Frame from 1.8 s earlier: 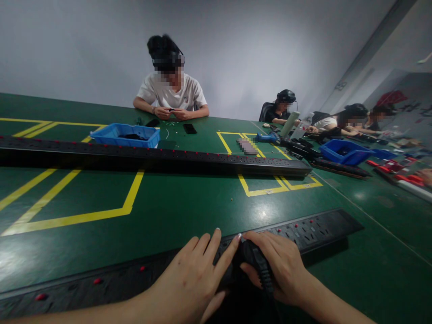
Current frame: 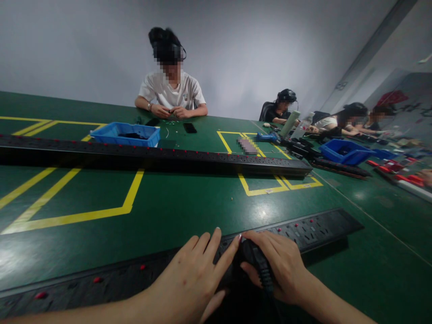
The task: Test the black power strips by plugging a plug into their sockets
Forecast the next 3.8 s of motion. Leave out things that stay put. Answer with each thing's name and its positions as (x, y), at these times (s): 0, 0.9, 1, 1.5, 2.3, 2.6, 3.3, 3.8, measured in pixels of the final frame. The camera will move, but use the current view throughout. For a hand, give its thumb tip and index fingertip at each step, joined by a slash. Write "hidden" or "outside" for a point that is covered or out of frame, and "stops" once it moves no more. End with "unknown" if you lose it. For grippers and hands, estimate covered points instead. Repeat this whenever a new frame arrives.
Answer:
black plug with cord: (252, 255) (290, 204) (262, 227) (221, 256) (243, 259) (244, 254) stops
long black power strip: (223, 263) (211, 270) (207, 270) (194, 273) (210, 264) (212, 265) (218, 261) (218, 262)
left hand: (219, 285)/(239, 238) (216, 293)/(220, 227) (201, 296)/(201, 238) (190, 296)/(184, 246) (220, 290)/(209, 241) (216, 285)/(230, 233) (204, 283)/(231, 241) (204, 285)/(230, 243)
right hand: (248, 263)/(243, 237) (292, 196)/(288, 198) (259, 221)/(258, 223) (211, 244)/(217, 245) (236, 272)/(239, 233) (237, 261)/(238, 242) (238, 264)/(239, 243) (239, 265)/(239, 244)

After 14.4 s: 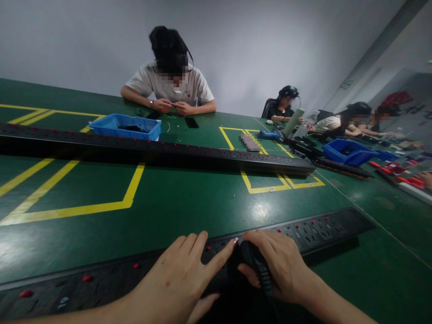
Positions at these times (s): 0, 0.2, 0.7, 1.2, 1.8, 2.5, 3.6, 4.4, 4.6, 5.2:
black plug with cord: (249, 253) (249, 253) (250, 253) (250, 254) (343, 209) (225, 266) (234, 265) (253, 258) (244, 257) (239, 260)
long black power strip: (221, 260) (221, 260) (222, 260) (222, 260) (216, 267) (196, 275) (199, 272) (214, 267) stops
left hand: (205, 284)/(234, 241) (204, 284)/(234, 242) (205, 284)/(233, 243) (205, 286)/(233, 245) (216, 290)/(227, 226) (182, 305)/(176, 256) (197, 301)/(184, 260) (218, 291)/(233, 234) (215, 291)/(228, 231) (212, 297)/(231, 234)
right hand: (244, 264)/(243, 241) (244, 263)/(244, 241) (244, 263)/(244, 242) (244, 264)/(243, 241) (371, 193)/(342, 190) (210, 269)/(215, 259) (223, 261)/(231, 263) (251, 257)/(250, 252) (242, 254)/(243, 254) (236, 259)/(235, 251)

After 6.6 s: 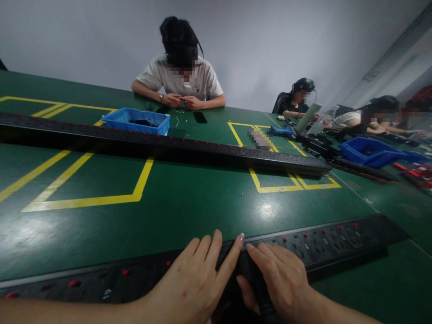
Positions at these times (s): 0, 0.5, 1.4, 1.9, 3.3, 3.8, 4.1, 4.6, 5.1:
left hand: (223, 289)/(241, 238) (222, 294)/(244, 238) (225, 293)/(243, 237) (226, 291)/(244, 238) (226, 295)/(245, 236) stops

